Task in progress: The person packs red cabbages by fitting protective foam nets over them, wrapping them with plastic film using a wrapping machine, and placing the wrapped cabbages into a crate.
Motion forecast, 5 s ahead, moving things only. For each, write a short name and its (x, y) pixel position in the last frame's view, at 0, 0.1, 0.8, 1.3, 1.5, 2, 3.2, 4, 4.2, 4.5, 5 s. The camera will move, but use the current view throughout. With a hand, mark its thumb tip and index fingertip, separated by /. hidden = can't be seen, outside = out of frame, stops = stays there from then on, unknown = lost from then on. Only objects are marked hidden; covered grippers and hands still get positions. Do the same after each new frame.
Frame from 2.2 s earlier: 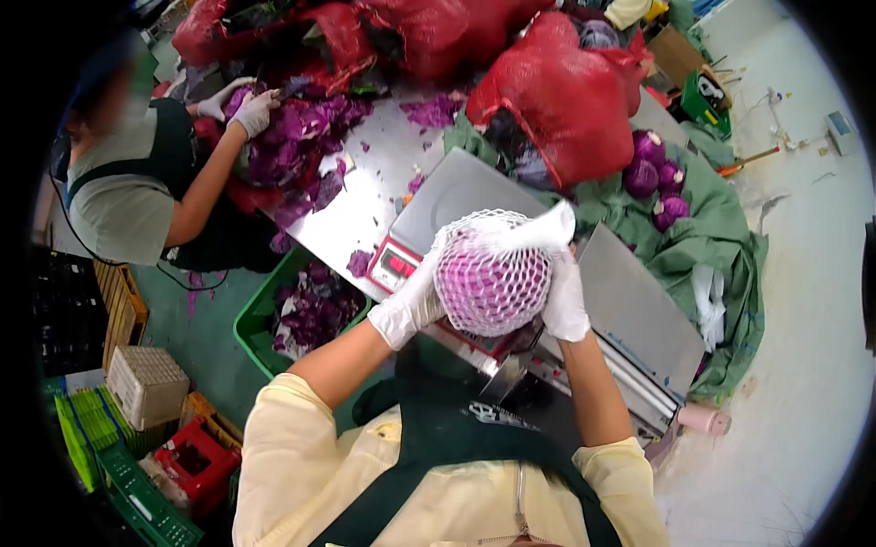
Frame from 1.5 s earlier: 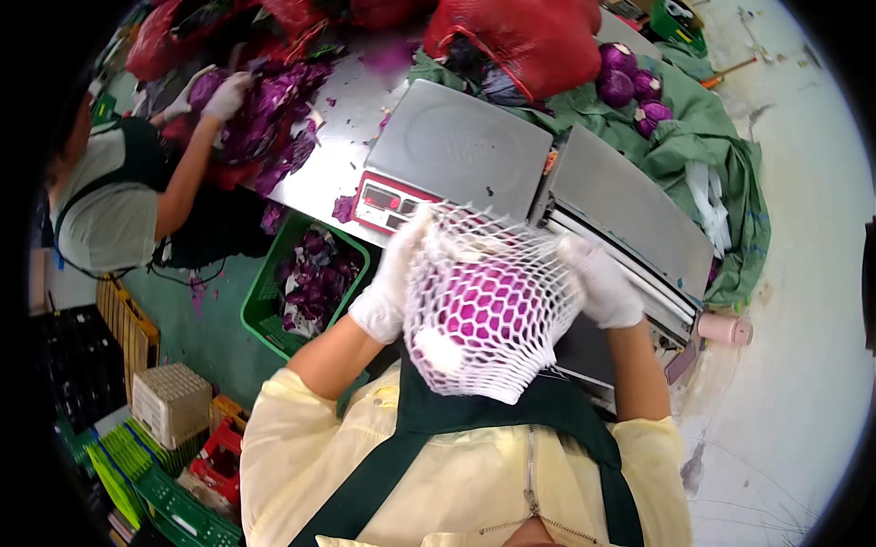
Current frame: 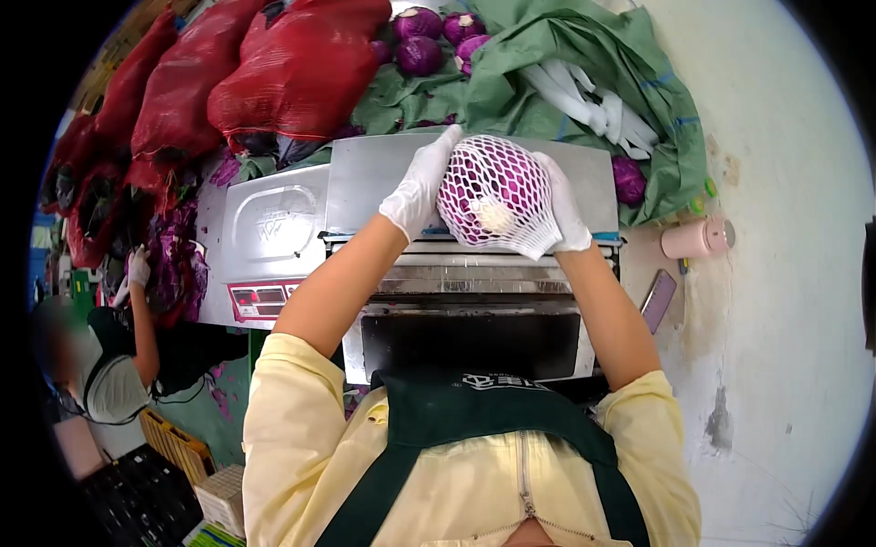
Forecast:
red cabbage: (490, 193) (495, 194) (519, 185) (519, 185) (515, 171) (507, 367) (516, 399) (435, 462) (465, 446) (577, 455) (586, 450)
white foam net: (498, 197) (501, 197) (526, 186) (526, 186) (521, 173) (510, 367) (516, 399) (436, 459) (465, 444) (579, 454) (586, 450)
clear plastic film sheet: hidden hidden (514, 278) (513, 157) (508, 176) (468, 363) (507, 405) (432, 462) (464, 449) (582, 457) (588, 451)
left hand: (454, 132)/(477, 150) (441, 134)/(456, 135) (433, 267)/(454, 252) (497, 219)/(508, 103) (499, 210)/(498, 121) (487, 346)/(530, 369) (486, 394)/(484, 402) (378, 410)/(443, 413) (434, 386)/(483, 400) (599, 469)/(589, 451) (592, 425)/(571, 422)
right hand: (537, 154)/(514, 156) (547, 158)/(526, 159) (585, 274)/(579, 266) (651, 168)/(634, 140) (549, 199)/(536, 146) (541, 348)/(519, 341) (502, 374)/(490, 362) (482, 395)/(468, 383) (553, 432)/(513, 407) (606, 453)/(602, 438) (598, 466)/(595, 452)

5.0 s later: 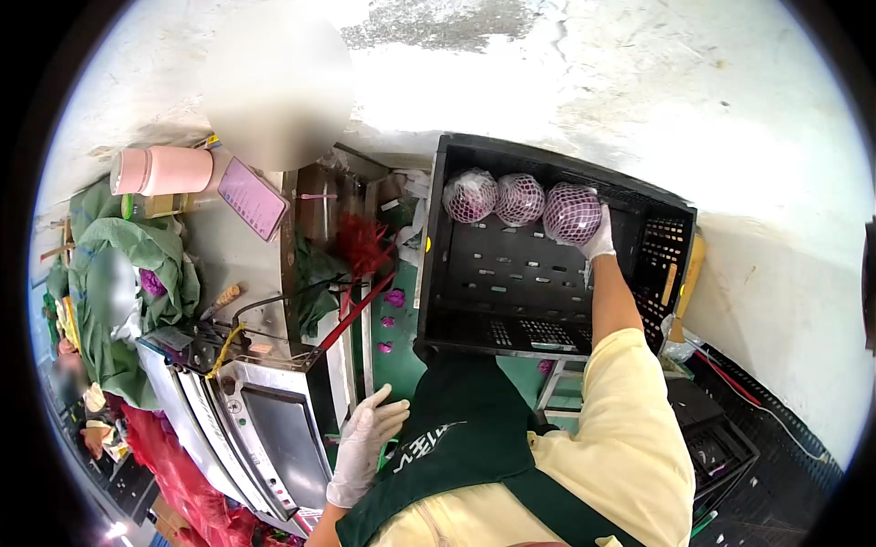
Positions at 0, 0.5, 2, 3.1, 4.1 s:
small red cabbage: hidden hidden (170, 432) (275, 539) (268, 535)
left hand: (364, 405)/(387, 391) (298, 476)/(321, 442) (160, 443)/(166, 428) outside (268, 528)/(255, 546)
right hand: (605, 206)/(581, 202) (556, 194)/(572, 189) (276, 340)/(284, 338) (278, 307)/(284, 296) (271, 324)/(281, 314)

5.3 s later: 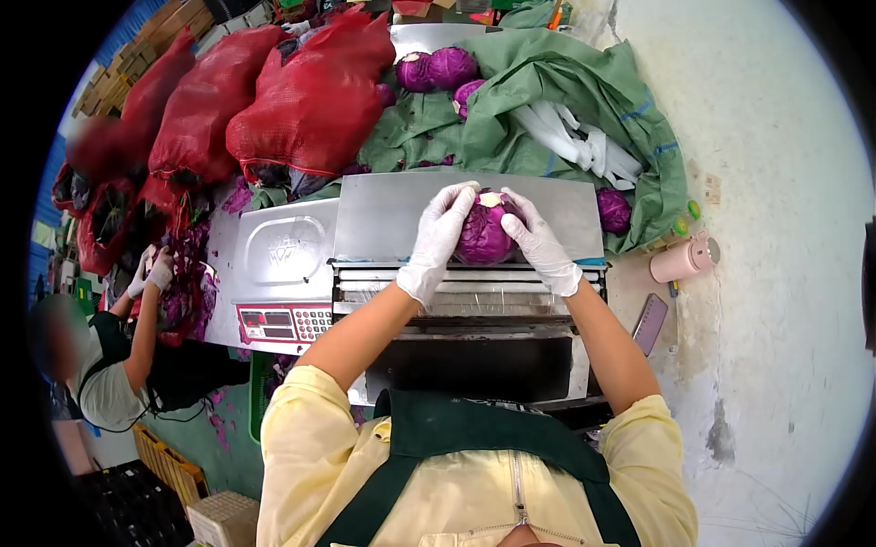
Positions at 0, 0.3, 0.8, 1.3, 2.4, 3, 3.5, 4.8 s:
small red cabbage: (485, 228) (478, 228) (466, 222) (466, 222) (502, 378) (518, 407) (454, 490) hidden
clear plastic film sheet: hidden hidden (474, 303) (463, 205) (495, 375) (518, 410) (451, 504) hidden
left hand: (466, 188)/(474, 185) (450, 201)/(453, 200) (385, 292)/(414, 273) (409, 226)/(386, 156) (420, 376)/(432, 392) (511, 432)/(514, 417) (433, 533)/(401, 495) outside
right hand: (504, 215)/(505, 191) (510, 213)/(497, 198) (567, 299)/(552, 287) (557, 150)/(549, 145) (558, 397)/(546, 406) (527, 406)/(519, 398) (424, 509)/(399, 496) (353, 526)/(352, 524)

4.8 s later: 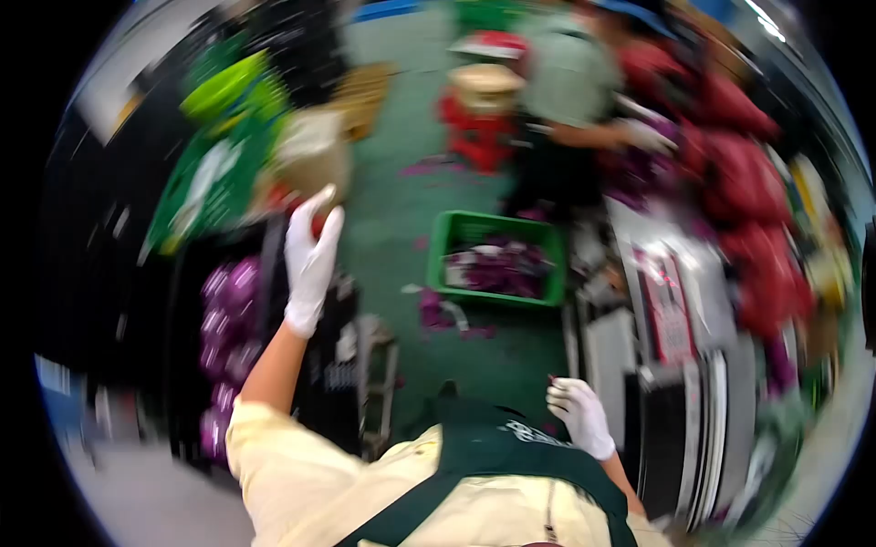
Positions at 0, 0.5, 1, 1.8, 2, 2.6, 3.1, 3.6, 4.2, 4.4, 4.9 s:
large red cabbage: (780, 391) (780, 391) (780, 391) (775, 390) (779, 378) (754, 301) (725, 306) (719, 302) stops
white foam net: hidden hidden hidden hidden hidden hidden (757, 468) (765, 469) (723, 484) (707, 482) (719, 411)
left hand: (337, 212)/(330, 193) (718, 345)/(719, 339) (786, 380)/(782, 355) (782, 379)/(772, 371) (787, 365)/(774, 366) (763, 293)/(755, 283) (721, 317)/(734, 283) (771, 431)/(784, 417) (730, 452)/(731, 440) (733, 435)/(734, 423) (744, 374)/(748, 365)
right hand: (573, 388)/(560, 383) (616, 508)/(594, 499) (637, 533)/(615, 514) (623, 530)/(607, 509) (628, 527)/(621, 510) (698, 535)/(694, 526) (760, 473)/(759, 471) (760, 493)/(769, 483) (750, 467)/(748, 467) (729, 441)/(719, 446) (748, 377)/(741, 364)

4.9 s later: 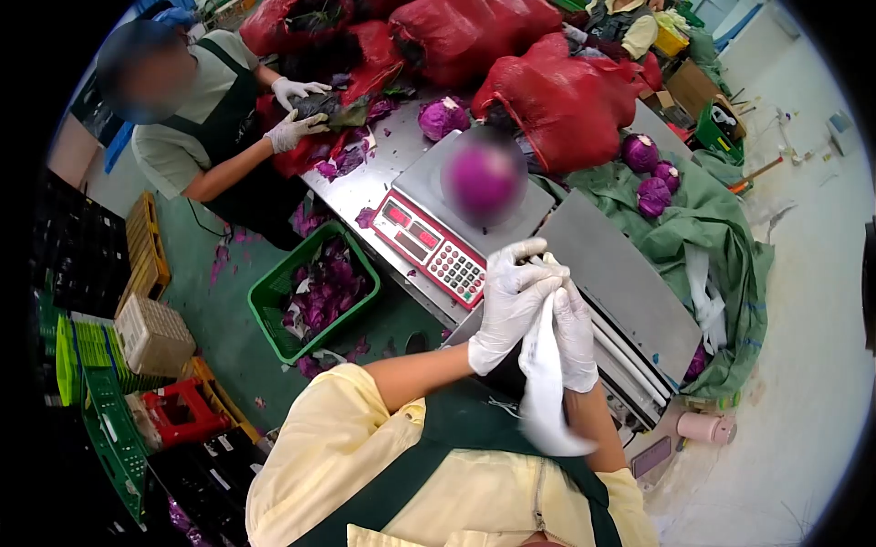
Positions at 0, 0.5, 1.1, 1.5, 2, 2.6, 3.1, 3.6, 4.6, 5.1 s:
large red cabbage: (483, 179) (483, 179) (483, 179) (472, 197) (438, 259) (431, 283) (546, 267) (672, 297) (653, 311) (653, 311)
white foam net: (543, 366) (546, 314) (504, 147) (467, 182) (439, 248) (424, 269) (545, 263) (671, 294) (650, 314) (650, 314)
clear plastic film sheet: hidden hidden hidden hidden hidden hidden hidden hidden (604, 357) (642, 363)
left hand: (555, 281)/(554, 264) (514, 277)/(518, 266) (434, 120)/(428, 121) (437, 178)/(436, 179) (415, 206)/(444, 216) (389, 204)/(394, 202) (487, 195)/(526, 218) (679, 260)/(672, 245) (542, 278)/(582, 277) (602, 303)/(598, 307)
right hand: (561, 287)/(549, 261) (557, 235)/(559, 242) (547, 141)/(548, 146) (495, 163)/(480, 161) (498, 196)/(481, 207) (480, 257)/(467, 251) (616, 231)/(598, 199) (714, 290)/(694, 271) (666, 400)/(673, 375) (687, 405)/(687, 410)

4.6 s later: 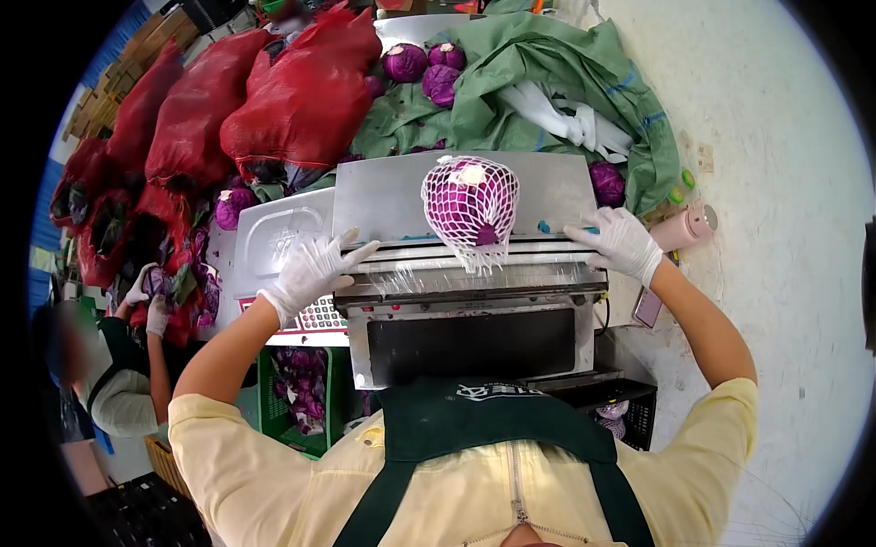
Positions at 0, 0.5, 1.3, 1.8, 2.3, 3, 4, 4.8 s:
large red cabbage: (471, 202) (471, 202) (487, 325) (493, 367) (515, 398) (445, 467) (583, 503) hidden
white foam net: (471, 209) (471, 209) (490, 322) (495, 362) (515, 395) (448, 464) (585, 503) hidden
clear plastic film sheet: (472, 280) (486, 269) (457, 317) (478, 365) (492, 394) (448, 461) (581, 502) hidden
left hand: (351, 273)/(379, 241) (383, 261)/(389, 264) (475, 279)/(518, 290) (415, 398)/(416, 392) (408, 387)/(424, 398) (436, 433)/(459, 431) (608, 448)/(594, 439) (610, 448)/(602, 440)
right hand: (590, 257)/(570, 230) (598, 258)/(602, 262) (547, 319)/(511, 309) (540, 358)/(527, 353) (602, 367)/(598, 382) (437, 417)/(411, 416) (597, 518)/(594, 498) (635, 485)/(637, 488)

